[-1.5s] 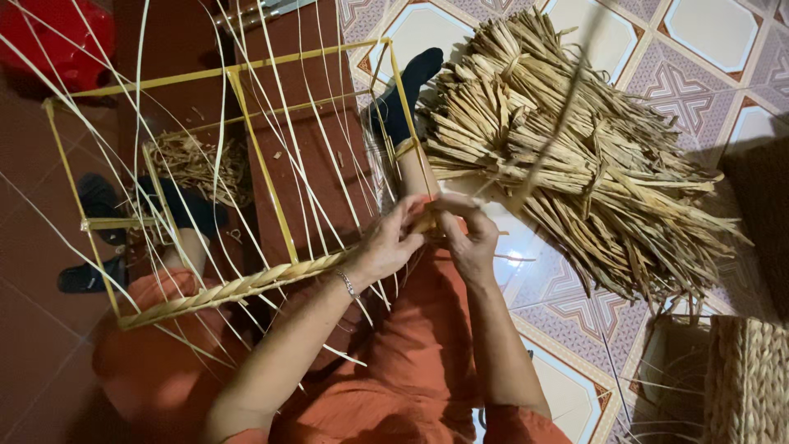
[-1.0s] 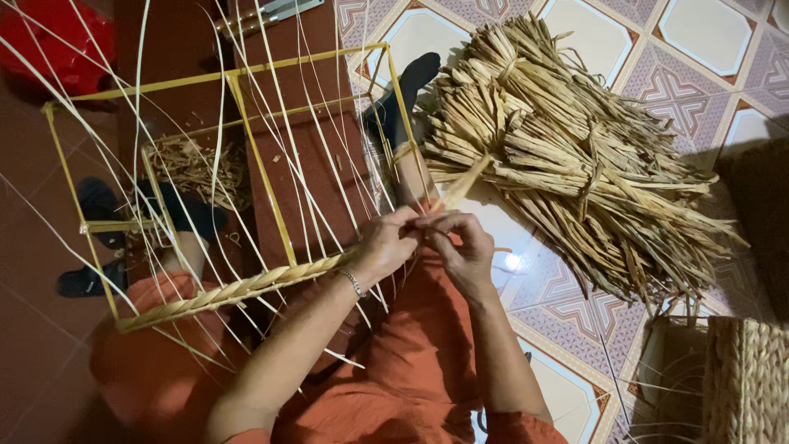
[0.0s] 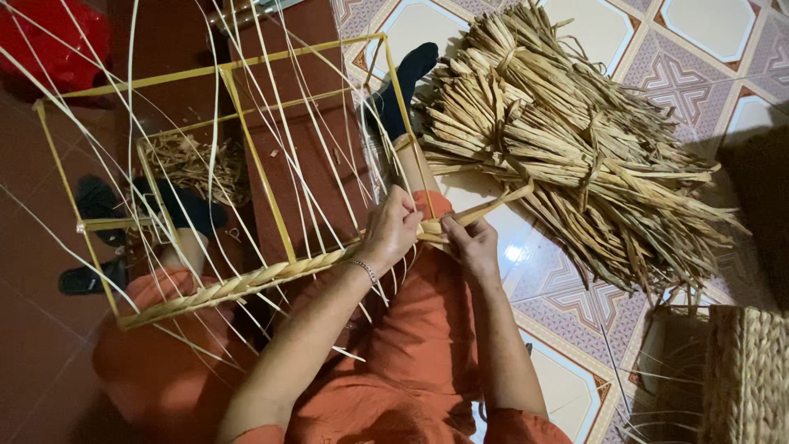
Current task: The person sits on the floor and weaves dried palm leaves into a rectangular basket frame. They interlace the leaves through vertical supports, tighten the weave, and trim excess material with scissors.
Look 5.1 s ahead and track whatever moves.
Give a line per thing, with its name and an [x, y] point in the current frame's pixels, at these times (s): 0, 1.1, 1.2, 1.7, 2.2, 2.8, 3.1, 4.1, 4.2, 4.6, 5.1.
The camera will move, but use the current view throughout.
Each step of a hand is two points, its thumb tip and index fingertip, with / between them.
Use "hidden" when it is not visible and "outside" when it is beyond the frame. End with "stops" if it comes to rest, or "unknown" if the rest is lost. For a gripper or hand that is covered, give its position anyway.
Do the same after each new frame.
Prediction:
short dried palm leaf strand: [483, 208] [487, 202] [482, 201] [470, 192] [473, 204] [490, 198] [493, 193] [483, 187] [474, 176] [429, 153] [408, 158]
left hand: [419, 211]/[407, 201] [418, 209]/[403, 189] [421, 209]/[408, 195] [421, 214]/[421, 227] [444, 226]/[449, 201] [427, 204]/[424, 202] [415, 205]/[417, 212] [425, 221]/[423, 223] [429, 229]/[427, 229] [409, 196]/[413, 190] [426, 198]/[391, 164]
right hand: [447, 219]/[444, 222] [457, 216]/[463, 219] [458, 220]/[457, 221] [434, 201]/[426, 192] [464, 211]/[466, 204] [444, 226]/[446, 220] [448, 209]/[441, 210] [442, 210]/[444, 195] [437, 207]/[438, 193] [428, 199]/[425, 201] [421, 200]/[413, 195]

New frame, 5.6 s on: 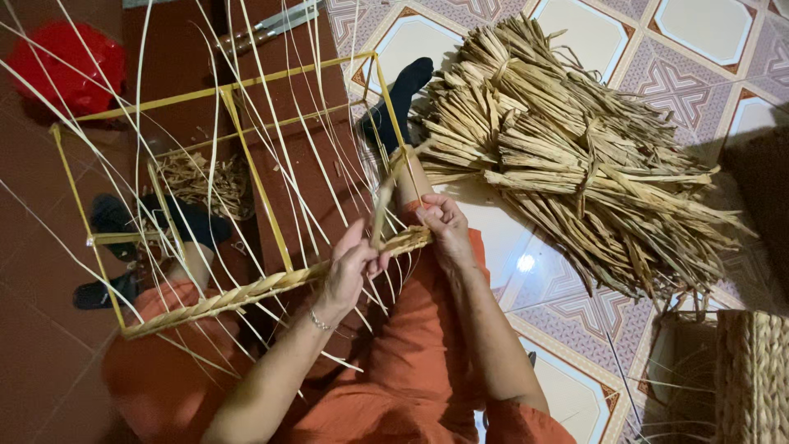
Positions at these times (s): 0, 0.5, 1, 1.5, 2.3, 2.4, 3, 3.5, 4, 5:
yellow rectangular basket frame with white stakes: [242, 194] [244, 191] [248, 191] [251, 198] [250, 194] [251, 193] [256, 187] [268, 195] [255, 198] [244, 205]
short dried palm leaf strand: [383, 203] [285, 263] [251, 314] [307, 314] [400, 313] [394, 308] [386, 305] [383, 310] stops
left hand: [377, 246]/[383, 225] [322, 248]/[339, 256] [378, 285]/[385, 283] [402, 230]/[404, 230] [394, 235]/[386, 233] [391, 231]/[386, 235] [319, 260]/[312, 248] [120, 299]/[161, 299] [117, 319]/[146, 325] [125, 306]/[137, 306]
right hand: [423, 212]/[427, 202] [414, 218]/[410, 205] [415, 222]/[407, 214] [425, 233]/[416, 224] [412, 236]/[411, 228] [414, 224]/[413, 225] [423, 218]/[415, 217] [440, 228]/[432, 230] [436, 247]/[427, 247] [424, 163]/[409, 169]

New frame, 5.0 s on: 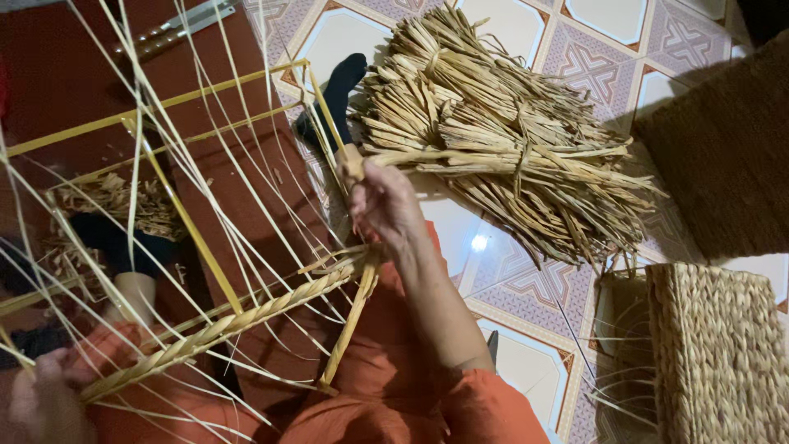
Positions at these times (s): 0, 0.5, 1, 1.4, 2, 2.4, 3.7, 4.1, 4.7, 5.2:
short dried palm leaf strand: [351, 321] [351, 321] [351, 321] [351, 321] [360, 328] [344, 332] [251, 273] [252, 246] [275, 387] [293, 353]
long dried palm leaf strand: [382, 160] [176, 351] [191, 329] [192, 335] [207, 324] [204, 328] [324, 339] [321, 355] [323, 352] [313, 298]
left hand: [48, 361]/[64, 359] outside [348, 262]/[343, 256] [344, 248]/[339, 246] [362, 251]/[362, 250] [374, 298]/[367, 263] [335, 257]/[348, 260] [314, 259]/[301, 237] [301, 292]/[299, 286] [304, 306]/[303, 299]
right hand: [367, 165]/[353, 172] [262, 336]/[271, 327] [371, 243]/[368, 235] [377, 244]/[378, 238] [380, 254]/[381, 250] [365, 237]/[363, 217] [359, 246]/[360, 239] [359, 263]/[347, 258] [348, 242]/[355, 225] [362, 280]/[339, 260]

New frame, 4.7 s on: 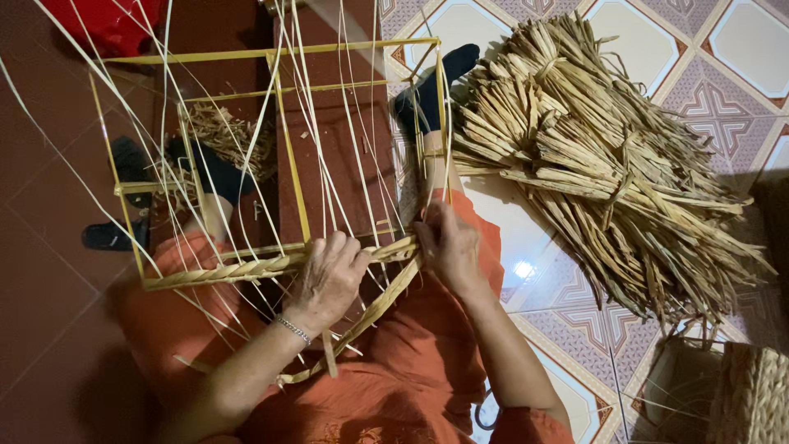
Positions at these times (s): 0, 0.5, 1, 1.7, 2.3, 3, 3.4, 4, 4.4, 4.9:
short dried palm leaf strand: [325, 333] [349, 309] [375, 282] [375, 282] [375, 282] [373, 284] [372, 293] [305, 261] [314, 226] [392, 306]
long dried palm leaf strand: [367, 318] [371, 266] [330, 220] [315, 192] [284, 224] [252, 259] [260, 294] [247, 289] [247, 289] [358, 291]
left hand: [363, 257]/[362, 251] [361, 271]/[362, 264] [324, 207]/[332, 198] [402, 222]/[401, 221] [391, 244]/[384, 219] [387, 239]/[383, 236] [385, 257]/[377, 254] [355, 236]/[363, 228] [379, 240]/[371, 246] [384, 242]/[387, 247]
right hand: [419, 223]/[431, 208] [425, 262]/[410, 236] [419, 242]/[421, 233] [423, 235]/[418, 227] [415, 235]/[412, 227] [409, 231]/[411, 231] [417, 223]/[423, 223] [421, 260]/[401, 229] [402, 243]/[403, 231] [404, 233]/[403, 227]

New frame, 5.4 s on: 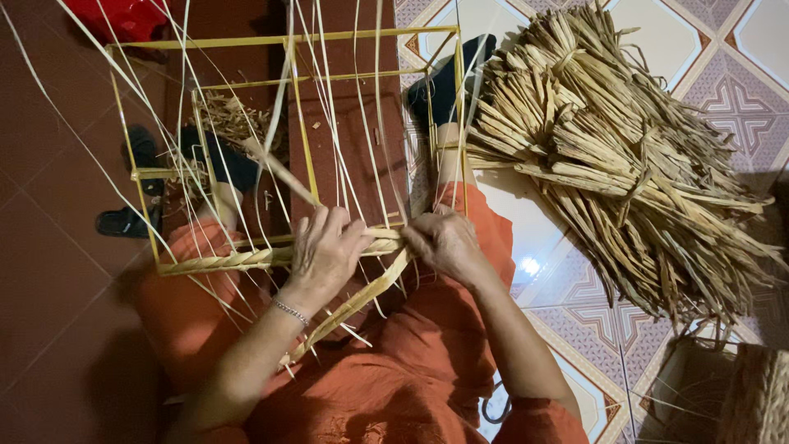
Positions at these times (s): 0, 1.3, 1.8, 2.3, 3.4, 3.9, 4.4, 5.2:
black-handled scissors: [497, 396] [515, 393] [517, 394] [503, 302] [472, 258] [479, 271] [530, 318] [527, 326]
long dried palm leaf strand: [357, 302] [364, 296] [283, 270] [276, 265] [275, 261] [351, 303] [374, 279] [352, 305]
left hand: [368, 237]/[362, 227] [369, 252]/[364, 254] [410, 245]/[407, 239] [410, 244]/[404, 240] [416, 245]/[409, 245] [396, 245]/[395, 248] [386, 350]/[379, 351] [336, 238]/[331, 239]
right hand: [408, 233]/[413, 234] [511, 403]/[524, 403] [512, 402]/[527, 400] [482, 326]/[509, 289] [452, 278]/[456, 245] [461, 285]/[471, 250] [523, 322]/[537, 310] [403, 228]/[410, 207]

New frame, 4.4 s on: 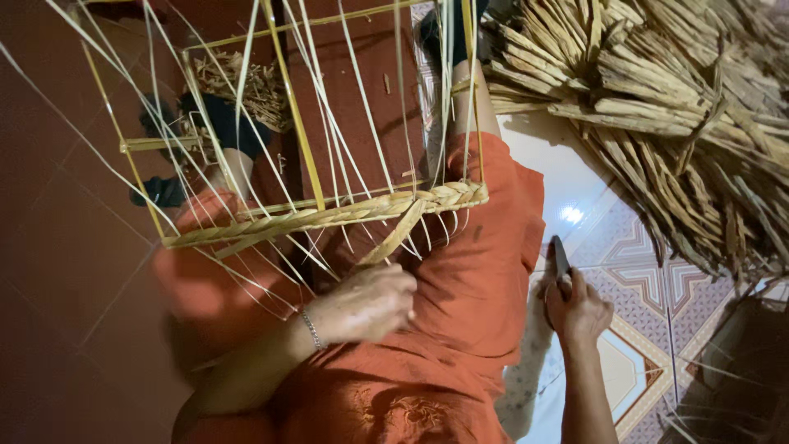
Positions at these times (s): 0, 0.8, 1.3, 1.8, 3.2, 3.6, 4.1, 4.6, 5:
yellow rectangular basket frame with white stakes: [293, 99] [305, 98] [314, 99] [293, 95] [295, 93] stops
long dried palm leaf strand: [388, 242] [365, 269] [365, 269] [365, 269] [365, 269] [398, 239] [407, 230] [402, 238] [403, 238]
left hand: [402, 315]/[395, 317] [343, 199]/[338, 201] [342, 208]/[344, 209] [301, 199]/[285, 201] [135, 191]/[149, 184] [397, 193]/[396, 186] [414, 193]/[410, 190] [407, 194]/[403, 192] [405, 201]/[402, 199]
right hand: [555, 283]/[572, 270] [413, 186]/[418, 161] [425, 169]/[435, 170] [542, 128]/[543, 121] [441, 194]/[442, 172] [425, 192]/[429, 189] [433, 204]/[437, 200] [435, 192]/[435, 186] [430, 197]/[427, 189]

